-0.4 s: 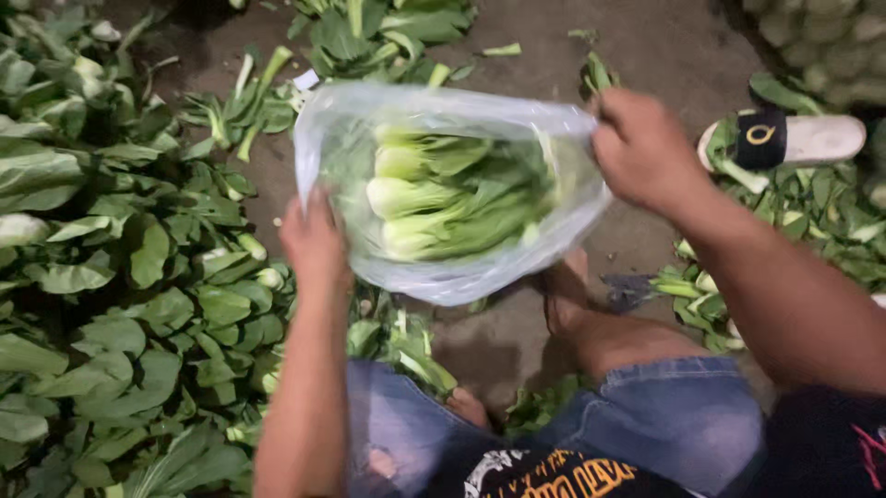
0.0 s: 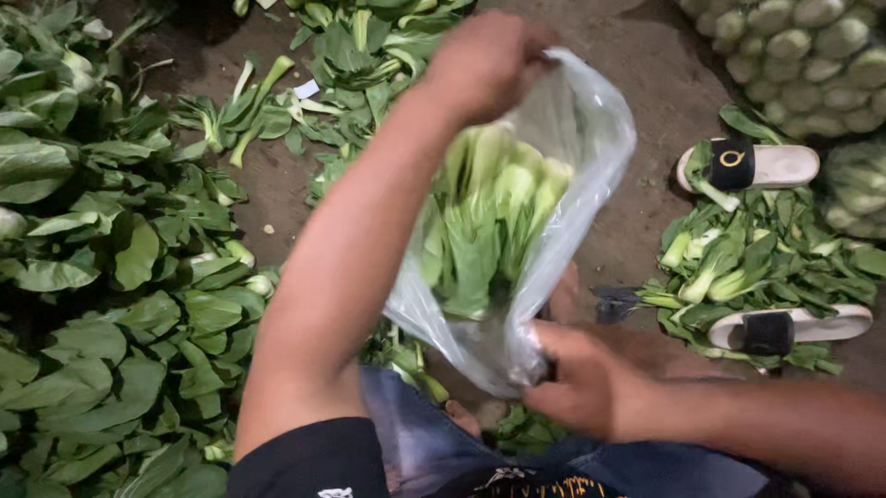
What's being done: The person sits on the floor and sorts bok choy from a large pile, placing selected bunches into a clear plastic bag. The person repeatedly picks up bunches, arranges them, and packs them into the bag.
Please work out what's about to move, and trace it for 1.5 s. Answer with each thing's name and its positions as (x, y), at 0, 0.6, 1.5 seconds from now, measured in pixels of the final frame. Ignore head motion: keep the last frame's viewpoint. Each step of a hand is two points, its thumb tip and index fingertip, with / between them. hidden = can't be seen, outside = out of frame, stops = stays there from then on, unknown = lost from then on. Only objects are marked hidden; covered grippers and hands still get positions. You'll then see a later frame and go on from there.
clear plastic bag of bok choy: (505, 221) (467, 201) (365, 292)
left hand: (538, 74)/(545, 61) (265, 287)/(234, 263) (174, 495)/outside
right hand: (526, 381)/(502, 346) (551, 315)/(524, 287) (343, 392)/(339, 371)

